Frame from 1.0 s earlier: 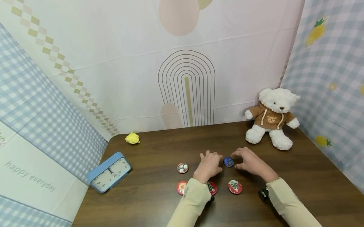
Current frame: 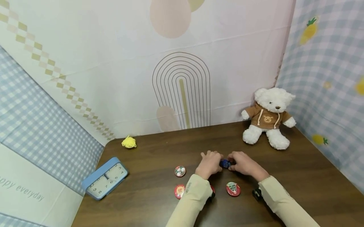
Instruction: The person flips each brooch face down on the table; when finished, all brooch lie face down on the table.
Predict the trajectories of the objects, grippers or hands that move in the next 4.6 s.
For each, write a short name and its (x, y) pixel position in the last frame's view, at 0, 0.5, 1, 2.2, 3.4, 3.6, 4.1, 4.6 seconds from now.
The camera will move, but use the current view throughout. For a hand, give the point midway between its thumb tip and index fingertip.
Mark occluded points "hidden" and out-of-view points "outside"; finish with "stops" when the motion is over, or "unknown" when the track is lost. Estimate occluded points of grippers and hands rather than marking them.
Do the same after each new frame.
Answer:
left hand: (223, 164) (223, 163) (222, 163) (221, 163) (203, 166) stops
right hand: (229, 165) (230, 166) (229, 166) (225, 163) (208, 163) stops

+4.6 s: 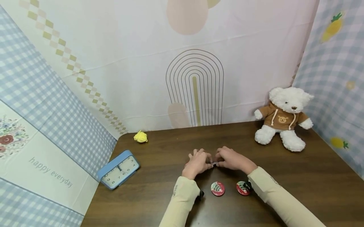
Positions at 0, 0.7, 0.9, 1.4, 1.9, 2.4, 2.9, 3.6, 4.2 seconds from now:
left hand: (213, 165) (216, 165) (217, 164) (217, 165) (211, 160) (203, 153) (194, 156) (188, 165) (189, 170)
right hand: (217, 164) (222, 164) (222, 164) (222, 163) (218, 154) (210, 148) (200, 153) (196, 165) (195, 168)

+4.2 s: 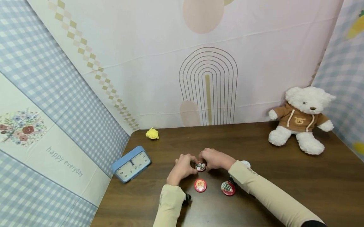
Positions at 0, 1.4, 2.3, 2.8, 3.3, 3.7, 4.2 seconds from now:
red and white patterned brooch: (200, 166) (199, 162) (207, 163) (209, 162) stops
left hand: (200, 169) (198, 162) (206, 162) (208, 162) (209, 163) (205, 163) (199, 164)
right hand: (206, 167) (205, 163) (211, 159) (214, 159) (214, 161) (213, 161) (208, 164)

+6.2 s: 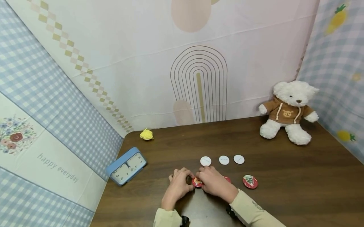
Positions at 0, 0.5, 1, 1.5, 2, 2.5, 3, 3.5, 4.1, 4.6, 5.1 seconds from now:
red and gold brooch: (197, 182) (200, 179) (203, 178) (205, 179) stops
left hand: (194, 183) (199, 180) (201, 181) (204, 179) (206, 179) (206, 178) (213, 178) (221, 183) (223, 184) (224, 180) (223, 179)
right hand: (202, 182) (203, 179) (209, 177) (213, 180) (211, 178) (212, 177) (222, 178) (228, 184) (230, 183) (230, 178) (230, 174)

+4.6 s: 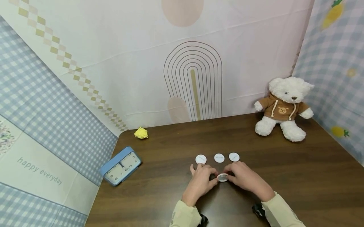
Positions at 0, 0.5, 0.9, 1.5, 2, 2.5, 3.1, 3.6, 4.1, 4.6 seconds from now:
left hand: (219, 178) (218, 177) (219, 176) (219, 176) (225, 169) (234, 172) (244, 179) (243, 181) (244, 179) (241, 176)
right hand: (225, 177) (226, 173) (225, 173) (226, 173) (231, 167) (242, 170) (248, 181) (249, 183) (250, 180) (247, 174)

